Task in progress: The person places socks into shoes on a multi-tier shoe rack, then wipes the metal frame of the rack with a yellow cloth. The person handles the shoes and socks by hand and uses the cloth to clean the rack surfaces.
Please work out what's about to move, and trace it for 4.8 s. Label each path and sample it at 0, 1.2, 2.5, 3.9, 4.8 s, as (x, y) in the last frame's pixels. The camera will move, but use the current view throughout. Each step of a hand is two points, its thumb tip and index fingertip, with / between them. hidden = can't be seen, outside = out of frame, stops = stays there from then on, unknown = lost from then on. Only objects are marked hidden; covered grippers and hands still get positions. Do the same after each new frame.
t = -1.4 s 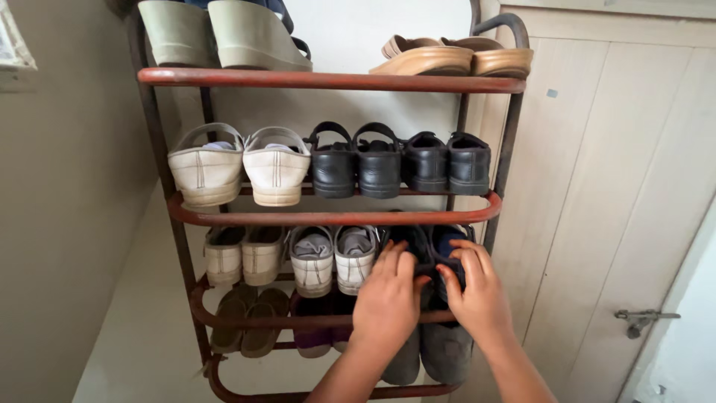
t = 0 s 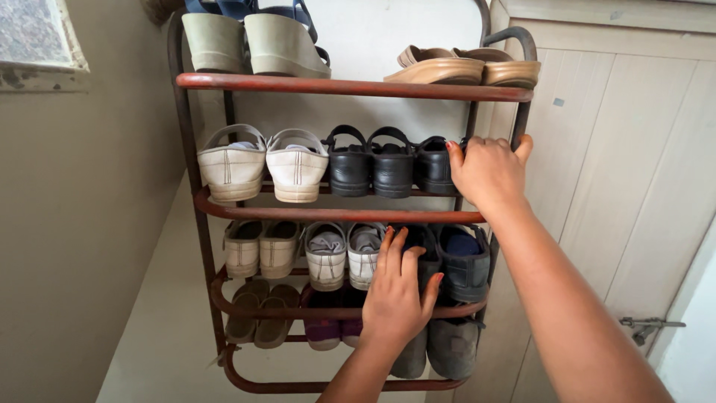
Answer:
navy blue sock: hidden (497, 136) (514, 127) (400, 200) (416, 208)
black leather shoe: (474, 162) (486, 176) (499, 178) (506, 163) (506, 163)
left hand: (438, 275)/(418, 247) (436, 275)/(417, 248) (515, 190)/(477, 147) (407, 148)/(398, 141) (382, 139)/(385, 137)
right hand: (453, 143)/(475, 154) (513, 119)/(513, 114) (535, 121)/(547, 105) (430, 125)/(430, 105) (440, 150)/(437, 140)

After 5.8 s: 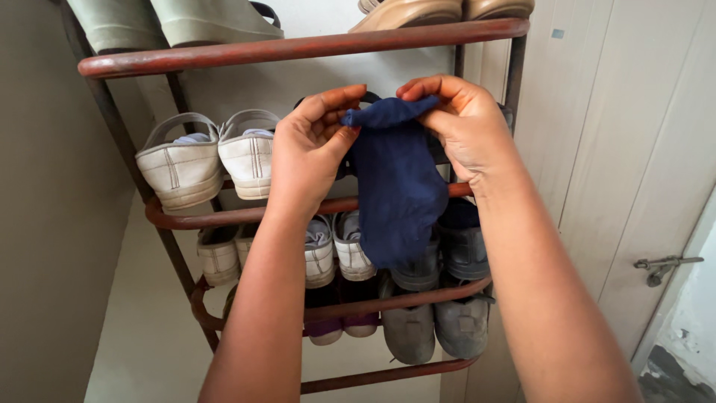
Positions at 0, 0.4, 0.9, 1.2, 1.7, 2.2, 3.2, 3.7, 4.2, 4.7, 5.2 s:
navy blue sock: (397, 181) (390, 177) (388, 173) (388, 164) (383, 160) (378, 152) (377, 138) (386, 131) (384, 126) (381, 116) (498, 79)
left hand: (357, 128)/(359, 90) (351, 118)/(361, 99) (348, 103)/(360, 105) (357, 131)/(341, 87) (341, 124)/(352, 113) (354, 131)/(339, 96) (362, 122)/(353, 113) (359, 133)/(362, 124) (356, 121)/(362, 124) (363, 140)/(353, 71) (368, 137)/(361, 90)
right hand: (411, 109)/(410, 97) (412, 112)/(404, 108) (415, 102)/(399, 105) (404, 120)/(404, 72) (422, 117)/(403, 111) (398, 124)/(399, 86) (396, 125)/(399, 99) (410, 122)/(402, 114) (428, 97)/(401, 104) (399, 123)/(399, 95) (534, 71)/(528, 57)

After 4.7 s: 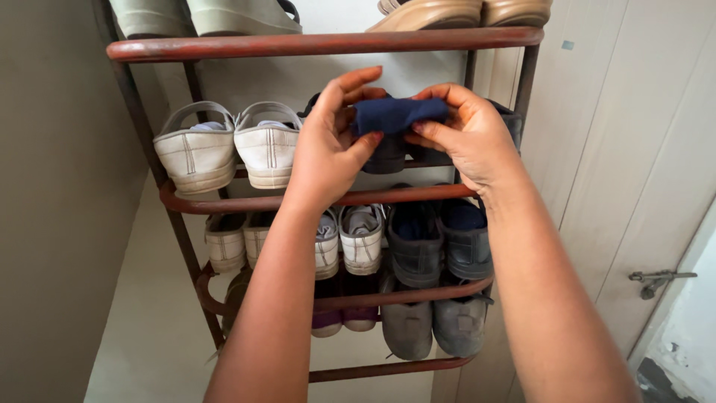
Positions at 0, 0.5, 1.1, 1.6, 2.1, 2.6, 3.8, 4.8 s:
navy blue sock: (401, 115) (517, 85) (496, 109) (490, 122) hidden hidden hidden hidden
black sock: hidden hidden hidden hidden hidden hidden (386, 90) (386, 131)
black leather shoe: (510, 128) (510, 128) (510, 128) (488, 149) (479, 137) (474, 150) stops
left hand: (382, 137)/(378, 70) (388, 135)/(385, 88) (384, 130)/(384, 95) (381, 130)/(384, 95) (381, 131)/(378, 94) (371, 105)/(377, 97) (348, 103)/(351, 78) (365, 104)/(357, 88)
right hand: (417, 123)/(418, 96) (552, 79)/(548, 65) (518, 108)/(500, 95) (479, 140)/(500, 131) (466, 135)/(480, 118) (447, 117)/(453, 104) (423, 72)/(415, 74) (405, 143)/(390, 70)

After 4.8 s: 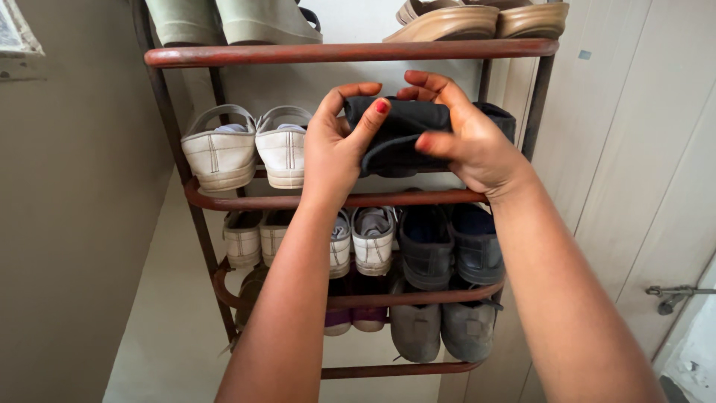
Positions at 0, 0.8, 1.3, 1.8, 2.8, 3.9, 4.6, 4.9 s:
black sock: (401, 132) (422, 138) (403, 155) (420, 172) (406, 192) (415, 189) (418, 182) (419, 179)
left hand: (382, 106)/(374, 91) (414, 140)/(405, 104) (387, 109)/(380, 120) (403, 129)/(386, 104) (388, 113)/(385, 118) (386, 129)/(373, 97) (366, 123)/(388, 115) (389, 124)/(391, 109)
right hand: (419, 143)/(407, 74) (452, 93)/(450, 86) (449, 103)/(429, 88) (439, 106)/(435, 96) (439, 102)/(425, 101) (429, 128)/(436, 86) (453, 115)/(435, 108) (435, 115)/(430, 105)

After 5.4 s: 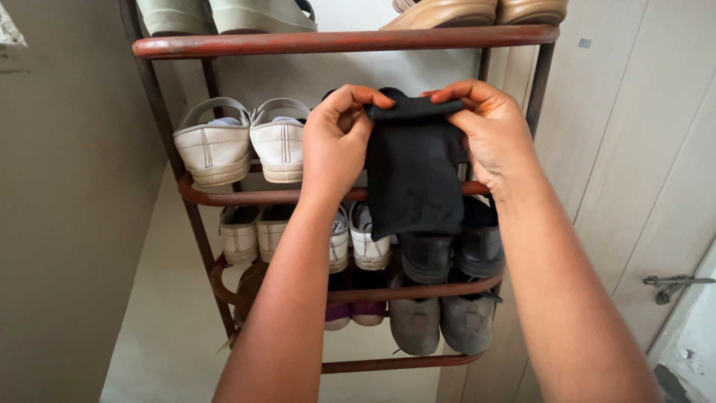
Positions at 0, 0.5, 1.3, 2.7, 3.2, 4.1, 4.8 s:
black sock: (415, 166) (417, 159) (416, 145) (418, 123) (413, 117) (410, 107) (402, 99)
left hand: (371, 116)/(385, 101) (392, 114)/(380, 104) (380, 118)/(387, 103) (369, 118)/(384, 93) (389, 102)/(375, 85) (357, 102)/(379, 94) (356, 86)/(358, 79)
right hand: (440, 107)/(439, 99) (455, 92)/(438, 94) (444, 107)/(446, 103) (448, 102)/(452, 103) (434, 111)/(439, 91) (464, 100)/(450, 96) (431, 124)/(423, 88)

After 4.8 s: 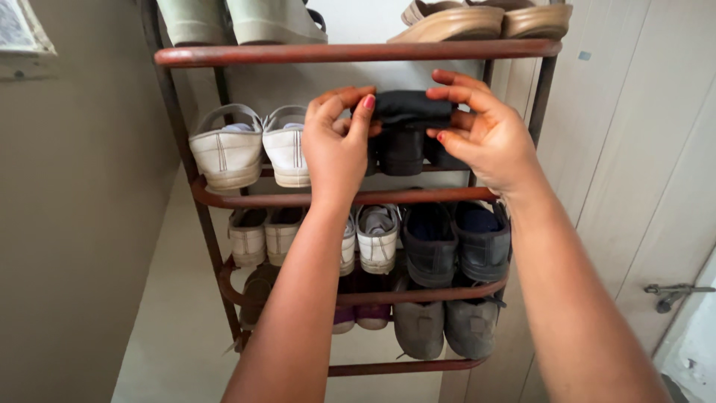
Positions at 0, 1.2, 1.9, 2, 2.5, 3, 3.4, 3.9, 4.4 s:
left hand: (369, 97)/(371, 91) (334, 92)/(337, 85) (294, 101)/(314, 83) (282, 113)/(306, 86) (331, 96)/(347, 90) (359, 106)/(358, 89) (326, 151)/(282, 129) (319, 149)/(296, 129) (335, 154)/(291, 141)
right hand: (439, 133)/(432, 99) (394, 122)/(408, 115) (373, 117)/(372, 100) (352, 125)/(354, 118) (347, 155)/(350, 150) (387, 136)/(393, 128) (391, 135)/(400, 130) (395, 136)/(402, 134) (397, 141)/(405, 139)

